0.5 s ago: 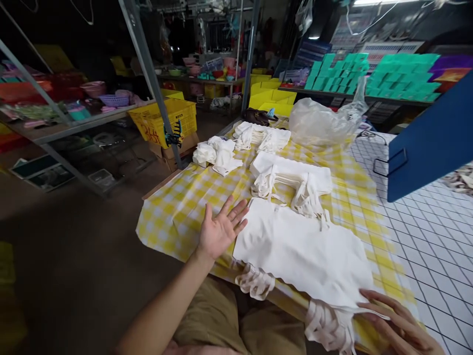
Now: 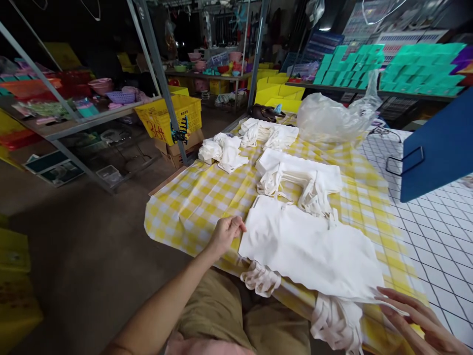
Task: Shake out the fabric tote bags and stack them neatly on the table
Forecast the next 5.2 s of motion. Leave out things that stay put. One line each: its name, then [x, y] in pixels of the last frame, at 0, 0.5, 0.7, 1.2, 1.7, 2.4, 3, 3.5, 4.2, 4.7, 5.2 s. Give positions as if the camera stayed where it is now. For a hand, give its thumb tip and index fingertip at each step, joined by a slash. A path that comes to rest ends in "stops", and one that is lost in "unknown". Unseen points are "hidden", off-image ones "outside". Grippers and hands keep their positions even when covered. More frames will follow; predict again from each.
white fabric piece with straps: [310, 251] [306, 247] [304, 245] [306, 244] [304, 245] [319, 216] [330, 155] [296, 168] stops
left hand: [242, 218]/[244, 233] [251, 264]/[250, 214] [249, 260]/[258, 226] [240, 263]/[257, 244] [243, 263]/[254, 246] [251, 208]/[259, 211] [274, 116]/[268, 123] [267, 142]/[267, 145] [281, 149]/[281, 145] [286, 162]/[290, 153] [287, 251]/[287, 238]
right hand: [384, 312]/[374, 301] [382, 296]/[377, 295] [388, 292]/[381, 290] [389, 285]/[382, 282] [402, 273]/[390, 265] [438, 218]/[411, 216] [442, 131]/[430, 144] [343, 161]/[340, 167] [333, 161]/[331, 156] [343, 175]/[341, 168] [323, 271]/[331, 264]

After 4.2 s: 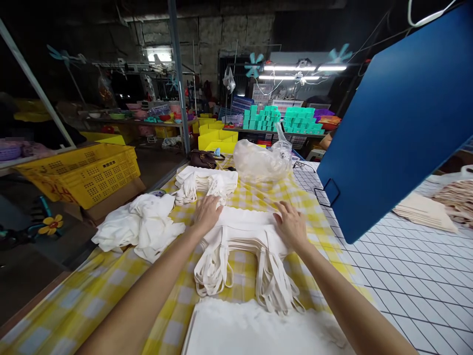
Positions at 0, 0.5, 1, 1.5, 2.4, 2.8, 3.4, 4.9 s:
white fabric piece with straps: [262, 333] [262, 333] [262, 333] [266, 354] outside outside outside outside
left hand: [220, 207]/[220, 200] [225, 231]/[228, 216] outside outside outside unknown
right hand: [276, 213]/[272, 205] [291, 240]/[286, 227] outside outside outside unknown

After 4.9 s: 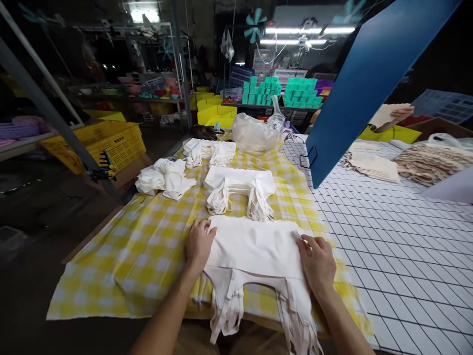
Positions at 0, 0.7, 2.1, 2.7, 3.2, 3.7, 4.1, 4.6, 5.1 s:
white fabric piece with straps: [255, 251] [280, 193] [265, 199] [241, 180] stops
left hand: [213, 227]/[212, 226] [216, 161]/[214, 158] [198, 165]/[201, 164] [213, 163]/[215, 162] [217, 165]/[218, 159] [230, 176]/[232, 168] [240, 279]/[238, 260] [233, 273]/[237, 261] [230, 264]/[236, 253]
right hand: [299, 237]/[298, 239] [358, 173]/[367, 180] [344, 182]/[345, 191] [272, 168]/[272, 172] [271, 171]/[271, 171] [270, 179]/[269, 173] [286, 271]/[287, 260] [294, 269]/[284, 262] [286, 255]/[286, 263]

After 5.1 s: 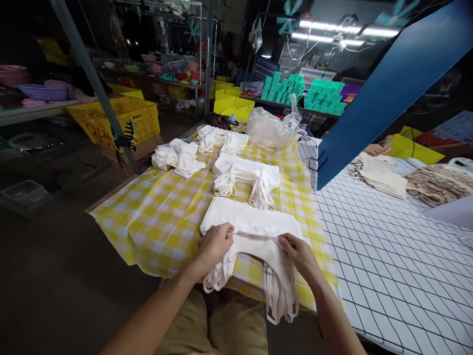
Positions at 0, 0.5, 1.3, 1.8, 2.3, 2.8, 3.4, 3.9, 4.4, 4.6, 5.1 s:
white fabric piece with straps: [255, 227] [255, 227] [257, 229] [254, 229] [250, 229] [251, 229] [251, 231] [259, 229] [278, 190] [256, 234] [255, 237]
left hand: [228, 237]/[234, 230] [236, 223]/[237, 219] [222, 225]/[226, 221] [214, 256]/[216, 239] [214, 273]/[219, 254] [215, 207]/[213, 204] [220, 206]/[218, 205] [224, 198]/[221, 199] [223, 176]/[227, 177] [200, 232]/[217, 234] [197, 237]/[217, 238]
right hand: [279, 238]/[278, 245] [277, 234]/[279, 242] [280, 235]/[280, 236] [312, 285]/[310, 273] [319, 296]/[311, 282] [310, 238]/[309, 237] [293, 226]/[294, 231] [310, 225]/[312, 233] [339, 215]/[338, 217] [308, 262]/[307, 266] [307, 269]/[303, 270]

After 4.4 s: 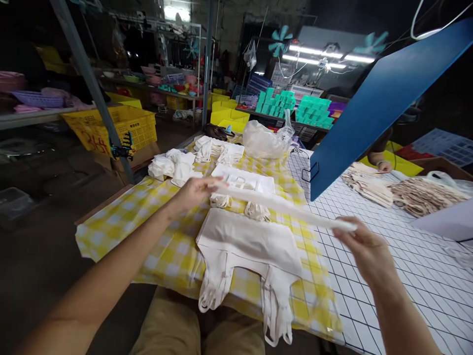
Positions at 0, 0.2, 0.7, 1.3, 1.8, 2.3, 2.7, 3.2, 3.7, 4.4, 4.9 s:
white fabric piece with straps: [273, 203] [252, 247] [252, 250] [260, 183] [249, 180] [244, 183] [244, 182] stops
left hand: [220, 190]/[225, 191] [196, 246]/[213, 249] [193, 252]/[213, 252] [216, 150]/[217, 155] [221, 156]/[219, 161] [221, 163]/[221, 166] [222, 164]/[219, 155] [220, 236]/[224, 227] [228, 264]/[232, 249] [232, 239]/[232, 242] [233, 235]/[232, 238]
right hand: [332, 229]/[331, 232] [305, 277]/[304, 281] [303, 284]/[300, 286] [318, 169]/[314, 176] [283, 172]/[281, 177] [272, 177]/[271, 182] [273, 177]/[278, 178] [291, 237]/[290, 242] [272, 270]/[271, 258] [277, 250]/[274, 256] [277, 248]/[275, 253]

